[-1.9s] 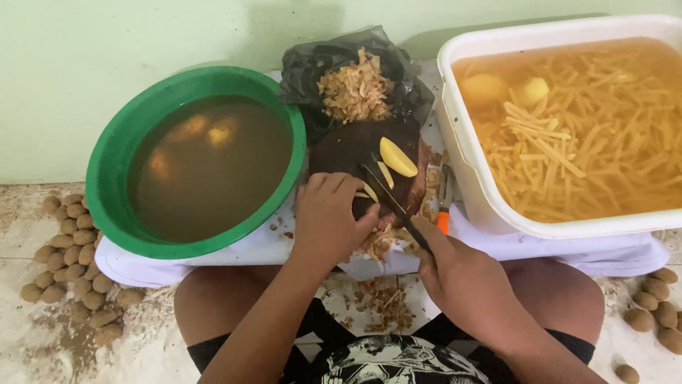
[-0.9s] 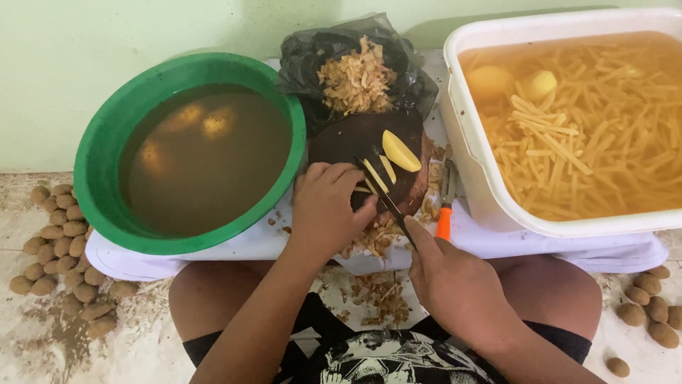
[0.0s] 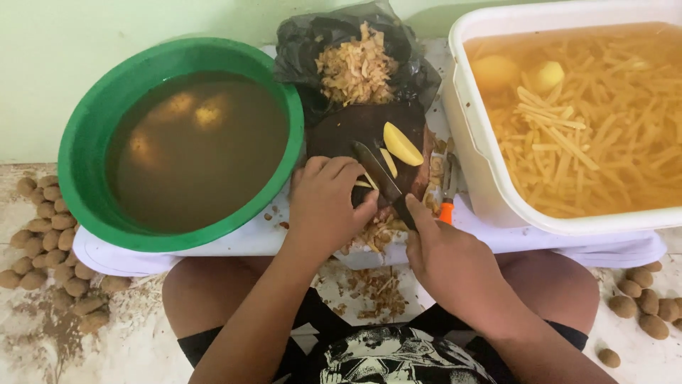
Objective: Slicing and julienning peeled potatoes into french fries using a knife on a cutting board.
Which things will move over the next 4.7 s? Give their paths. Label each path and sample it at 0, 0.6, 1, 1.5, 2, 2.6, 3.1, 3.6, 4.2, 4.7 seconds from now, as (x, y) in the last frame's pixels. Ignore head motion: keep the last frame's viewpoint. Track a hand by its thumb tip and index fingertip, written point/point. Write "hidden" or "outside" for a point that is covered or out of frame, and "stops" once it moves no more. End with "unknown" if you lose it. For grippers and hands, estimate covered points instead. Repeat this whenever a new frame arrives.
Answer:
black-handled kitchen knife: (394, 195) (418, 188) (398, 204) (397, 211) (420, 197) (417, 198) (411, 197) (426, 208) (436, 207) (428, 202)
small bunch of thin potato strips: (367, 180) (377, 173) (380, 178) (380, 179) (389, 177) (387, 179) (386, 175) (385, 173) (377, 174) (377, 171)
left hand: (370, 194)/(362, 171) (370, 204)/(366, 178) (384, 210)/(379, 176) (384, 212)/(379, 151) (392, 206)/(393, 172) (390, 208)/(392, 172) (387, 209)/(387, 172) (386, 208)/(386, 166) (364, 201)/(364, 191) (364, 189)/(366, 178)
right hand: (413, 241)/(415, 200) (438, 240)/(439, 196) (436, 257)/(409, 214) (418, 255)/(409, 211) (436, 253)/(435, 206) (436, 252)/(433, 208) (430, 258)/(422, 208) (453, 271)/(446, 222) (457, 259)/(451, 216) (458, 252)/(448, 213)

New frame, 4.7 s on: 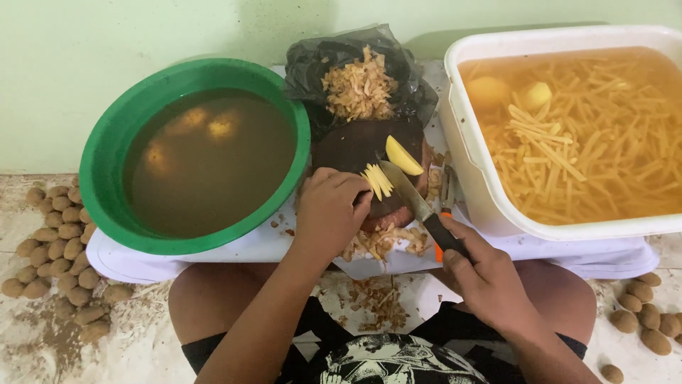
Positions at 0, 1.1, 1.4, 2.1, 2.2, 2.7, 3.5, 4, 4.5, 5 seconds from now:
black-handled kitchen knife: (424, 211) (452, 211) (598, 188) (655, 179) (653, 176) (625, 172) (420, 205) (403, 205) (403, 204) (403, 199)
small bunch of thin potato strips: (376, 181) (419, 156) (576, 122) (572, 143) stops
peeled yellow potato wedge: (403, 157) (403, 157) (403, 157) (403, 157) (403, 157) (409, 165) (368, 178) (371, 173) stops
left hand: (364, 198)/(366, 188) (406, 180)/(412, 145) (548, 142)/(606, 86) (517, 130)/(547, 125) (501, 110)/(524, 100) (393, 165)/(404, 163) (369, 183)/(364, 155) (367, 195)/(364, 163) stops
right hand: (454, 259)/(444, 222) (484, 269)/(473, 223) (636, 260)/(629, 209) (677, 244)/outside (673, 246)/outside (649, 247)/(661, 195) (433, 256)/(435, 211) (414, 253)/(414, 210) (419, 251)/(416, 208) (419, 249)/(417, 206)

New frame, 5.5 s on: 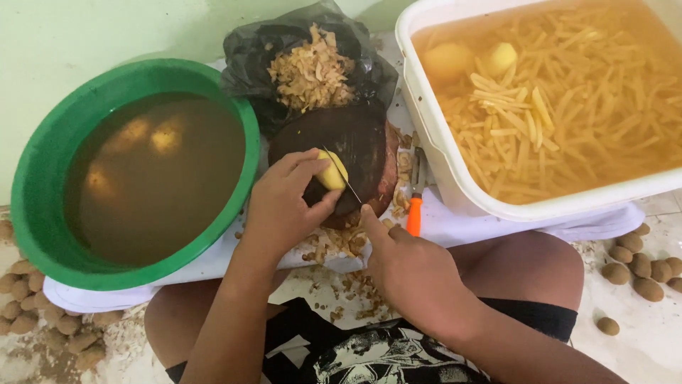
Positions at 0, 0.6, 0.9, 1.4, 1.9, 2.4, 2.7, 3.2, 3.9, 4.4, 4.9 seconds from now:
black-handled kitchen knife: (359, 201) (359, 180) (353, 193) (356, 193) (353, 198) (352, 183) (357, 178) (352, 196) (350, 192) (360, 191) (363, 193)
peeled yellow potato wedge: (330, 171) (326, 180) (323, 182) (321, 177) (320, 172) (327, 190) (327, 186) (326, 189) (329, 178) (327, 186) (329, 180)
left hand: (332, 193)/(324, 161) (333, 195)/(322, 164) (331, 195)/(320, 163) (333, 193)/(321, 161) (331, 192)/(322, 160) (337, 194)/(322, 168) (337, 192)/(322, 164) (330, 195)/(318, 166) (337, 189)/(322, 165) (338, 195)/(330, 162) (307, 186)/(296, 186)
right hand: (377, 258)/(373, 208) (380, 236)/(376, 188) (375, 249)/(371, 200) (379, 252)/(373, 202) (372, 263)/(370, 207) (379, 237)/(366, 191) (386, 235)/(377, 188) (376, 254)/(373, 201) (376, 249)/(365, 206) (385, 236)/(379, 196) (392, 237)/(384, 199)

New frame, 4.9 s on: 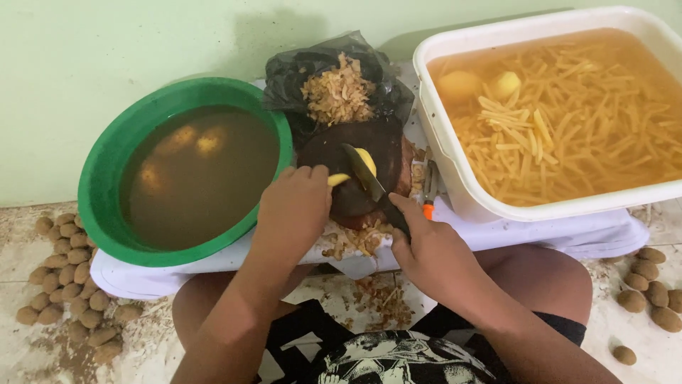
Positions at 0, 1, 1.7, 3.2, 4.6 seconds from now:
black-handled kitchen knife: (378, 194) (369, 204) (367, 207) (366, 209) (369, 213)
left hand: (329, 186)/(319, 186) (343, 200)/(339, 185) (343, 201)/(341, 184) (341, 204)/(337, 183) (341, 201)/(335, 182)
right hand: (403, 234)/(397, 201) (392, 254)/(387, 212) (384, 262)/(380, 216) (388, 263)/(378, 218) (393, 270)/(387, 224)

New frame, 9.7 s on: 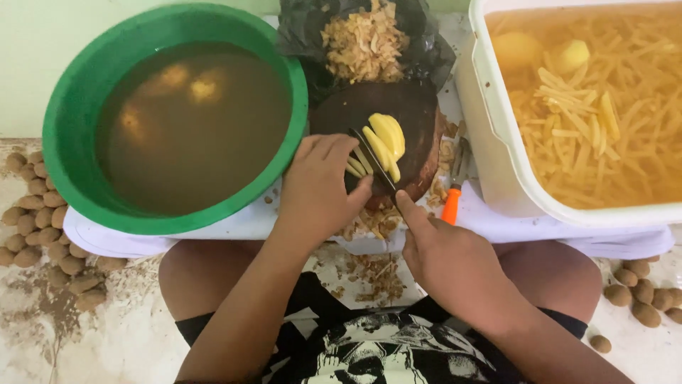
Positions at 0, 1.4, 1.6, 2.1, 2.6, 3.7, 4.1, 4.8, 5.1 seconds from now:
black-handled kitchen knife: (389, 188) (420, 185) (421, 187) (424, 188) (411, 208) (401, 189) (405, 182) (405, 182) (410, 193)
left hand: (365, 181)/(356, 143) (379, 183)/(370, 143) (378, 179)/(377, 144) (375, 177)/(378, 145) (379, 176)/(364, 144) (376, 174)/(365, 144) stops
right hand: (413, 240)/(407, 195) (445, 249)/(443, 197) (444, 249)/(442, 198) (447, 250)/(445, 201) (433, 271)/(434, 218) (422, 238)/(417, 191) (426, 229)/(424, 184) (427, 230)/(423, 184) (435, 244)/(434, 200)

